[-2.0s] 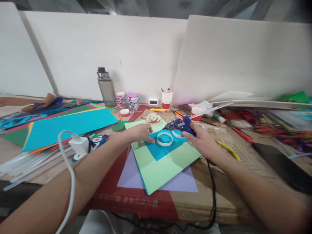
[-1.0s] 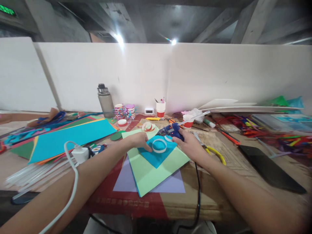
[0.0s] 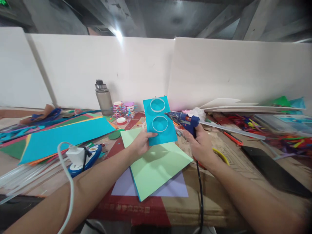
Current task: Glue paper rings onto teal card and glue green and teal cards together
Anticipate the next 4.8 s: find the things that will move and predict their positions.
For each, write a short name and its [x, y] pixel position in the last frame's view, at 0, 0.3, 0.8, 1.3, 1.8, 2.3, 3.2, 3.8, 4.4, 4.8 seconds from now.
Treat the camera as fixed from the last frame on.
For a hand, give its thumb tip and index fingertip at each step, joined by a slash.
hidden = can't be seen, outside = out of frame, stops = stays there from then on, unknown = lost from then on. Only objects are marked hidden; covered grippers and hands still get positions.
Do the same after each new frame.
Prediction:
teal card with two white paper rings: [159, 121] [157, 125] [161, 127] [152, 118] [154, 125] [156, 124] [152, 119] [151, 117] [152, 117] [154, 119]
blue hot glue gun: [188, 122] [181, 127] [177, 130] [178, 130] [182, 126] [182, 127] [177, 131] [178, 131] [179, 129] [177, 132]
left hand: [160, 135]/[161, 125] [160, 137]/[159, 125] [164, 140]/[165, 131] [159, 133]/[157, 125] [158, 134]/[158, 125] [160, 135]/[158, 126] [160, 134]/[155, 124] [157, 132]/[154, 125] [157, 134]/[154, 125] [158, 135]/[156, 126]
right hand: [184, 131]/[183, 124] [179, 135]/[178, 129] [177, 137]/[175, 132] [178, 136]/[177, 133] [179, 134]/[178, 128] [179, 134]/[178, 129] [177, 138]/[176, 132] [177, 139]/[177, 137] [178, 138]/[177, 133] [177, 139]/[175, 134]

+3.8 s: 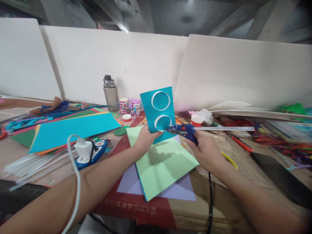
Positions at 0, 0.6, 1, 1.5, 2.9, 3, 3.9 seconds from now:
teal card with two white paper rings: [159, 114] [160, 115] [161, 117] [163, 116] [165, 117] [166, 119] [166, 124]
left hand: [164, 131]/[161, 123] [164, 132]/[161, 123] [165, 134]/[163, 124] [166, 133]/[163, 124] [164, 131]/[165, 128] [166, 133]/[165, 127] [168, 138]/[168, 127]

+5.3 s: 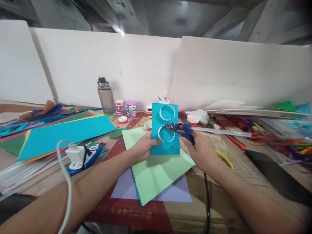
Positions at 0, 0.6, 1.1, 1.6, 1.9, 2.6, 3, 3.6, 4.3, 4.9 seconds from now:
teal card with two white paper rings: [166, 128] [162, 126] [166, 125] [168, 125] [168, 125] [167, 123] [166, 122] [161, 122] [161, 126] [162, 126]
left hand: [164, 144]/[165, 134] [158, 129]/[164, 127] [161, 130]/[166, 127] [161, 132]/[167, 129] [161, 132]/[166, 128] [162, 132]/[165, 128] [161, 131]/[164, 127] [159, 129]/[160, 125] stops

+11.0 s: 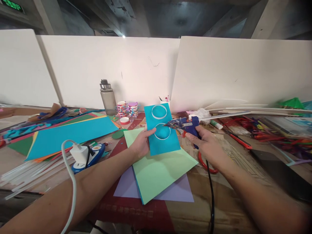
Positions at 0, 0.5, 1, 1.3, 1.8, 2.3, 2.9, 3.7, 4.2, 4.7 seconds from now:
teal card with two white paper rings: [161, 128] [164, 130] [164, 132] [166, 130] [165, 133] [165, 131] [165, 133] [163, 128] [186, 119] hidden
blue hot glue gun: [188, 125] [192, 122] [197, 120] [202, 116] [222, 109] [231, 126] [225, 134] [224, 139] stops
left hand: [158, 128]/[162, 124] [160, 131]/[164, 127] [162, 132]/[164, 127] [163, 133]/[165, 127] [161, 130]/[162, 125] [163, 131]/[164, 124] [163, 134]/[163, 125] [156, 125]/[159, 122] [147, 123]/[146, 123] [152, 133]/[154, 130]
right hand: [186, 134]/[183, 131] [190, 130]/[192, 132] [192, 128]/[194, 129] [198, 124]/[203, 125] [216, 118]/[220, 117] [221, 129]/[225, 129] [218, 137]/[218, 141] [172, 132]/[175, 137] [194, 125]/[192, 126] unknown

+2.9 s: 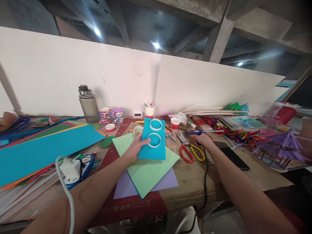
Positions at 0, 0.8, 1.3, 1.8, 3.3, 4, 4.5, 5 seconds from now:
teal card with two white paper rings: [154, 138] [152, 134] [169, 124] hidden [158, 135] [158, 155] [147, 137] [115, 121]
curled red and white paper strips: [138, 131] [138, 131] [140, 131] [142, 133] hidden [137, 140] stops
left hand: [153, 139]/[151, 131] [146, 132]/[148, 128] [136, 130]/[135, 130] [141, 138]/[142, 135] [144, 133]/[141, 132] [155, 139]/[157, 139] [138, 129]/[140, 128] [112, 123]/[109, 119]
right hand: [193, 136]/[193, 139] [160, 136]/[162, 140] [176, 129]/[174, 129] unknown

